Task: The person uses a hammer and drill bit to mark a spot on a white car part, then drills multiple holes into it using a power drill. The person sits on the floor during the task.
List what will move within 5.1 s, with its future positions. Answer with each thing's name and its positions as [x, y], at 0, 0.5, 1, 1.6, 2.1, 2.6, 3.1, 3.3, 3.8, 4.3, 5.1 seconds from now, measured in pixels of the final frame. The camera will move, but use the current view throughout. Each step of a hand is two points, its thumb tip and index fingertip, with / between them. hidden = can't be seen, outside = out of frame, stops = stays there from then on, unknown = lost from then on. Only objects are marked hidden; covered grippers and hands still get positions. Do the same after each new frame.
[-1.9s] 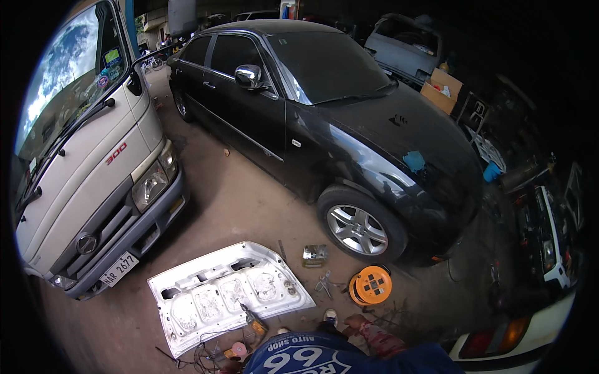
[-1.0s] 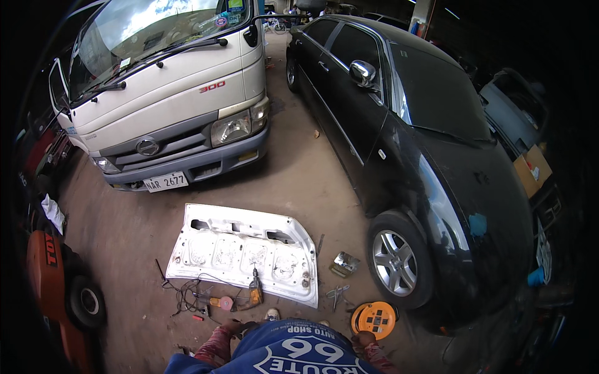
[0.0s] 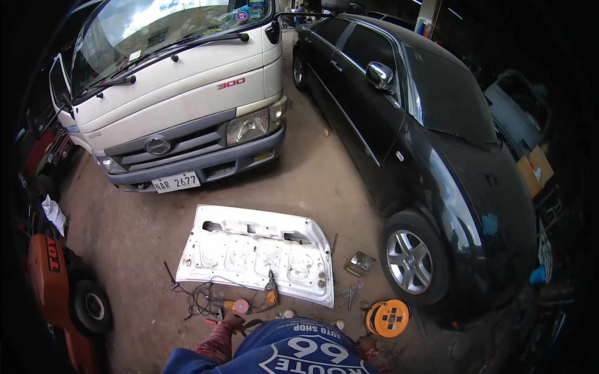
left hand: [245, 319]/[244, 321] [243, 326]/[243, 329] [244, 319]/[243, 319] [251, 325]/[247, 329] [246, 326]/[242, 328] [270, 302]/[266, 304] [343, 306]/[342, 303] [365, 312]/[356, 312] [411, 323]/[405, 324] [448, 336]/[444, 336] [500, 318]/[495, 318]
right hand: [354, 342]/[352, 343] [355, 331]/[353, 332] [355, 337]/[351, 339] [357, 336]/[354, 337] [363, 343]/[363, 340] [350, 369]/[350, 368] [401, 373]/[402, 372] outside outside outside [505, 358]/[502, 359]

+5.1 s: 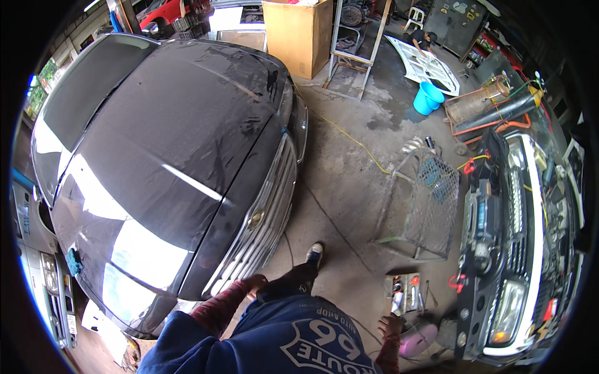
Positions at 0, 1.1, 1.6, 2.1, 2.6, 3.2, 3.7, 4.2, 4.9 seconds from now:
thin metal drill bit: hidden hidden hidden hidden hidden hidden [213, 27] [201, 23] [188, 19]
left hand: [271, 291]/[268, 288] [324, 157]/[321, 165] [302, 72]/[301, 79] [272, 76]/[273, 82] [244, 73]/[246, 77] [212, 58]/[213, 59] [199, 55]/[197, 60] [172, 45]/[172, 47] [172, 35]/[173, 37]
right hand: [389, 317]/[389, 313] [404, 118]/[405, 118] [368, 97]/[368, 100] [327, 58]/[328, 61] [258, 40]/[258, 43] [260, 40]/[261, 43] [212, 27]/[213, 27] [217, 32]/[219, 35] [188, 20]/[188, 20]

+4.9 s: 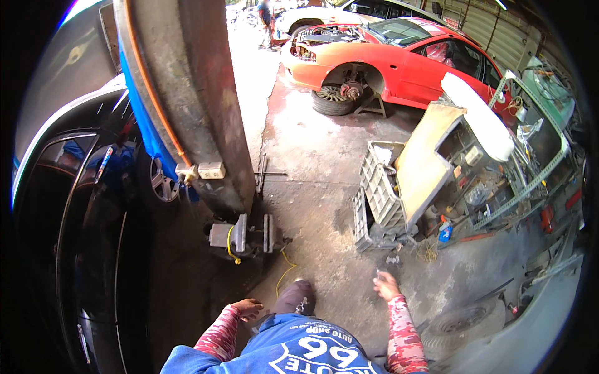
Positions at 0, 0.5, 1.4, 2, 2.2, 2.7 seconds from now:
left hand: [263, 308]/[262, 309] [287, 204]/[282, 210] [288, 160]/[283, 166] [313, 104]/[311, 107] [341, 99]/[340, 101] [406, 107]/[405, 108]
right hand: [373, 280]/[376, 273] [368, 230]/[369, 230] [361, 127]/[362, 129] [374, 120]/[377, 125] [377, 127]/[379, 134] [421, 112]/[424, 116]

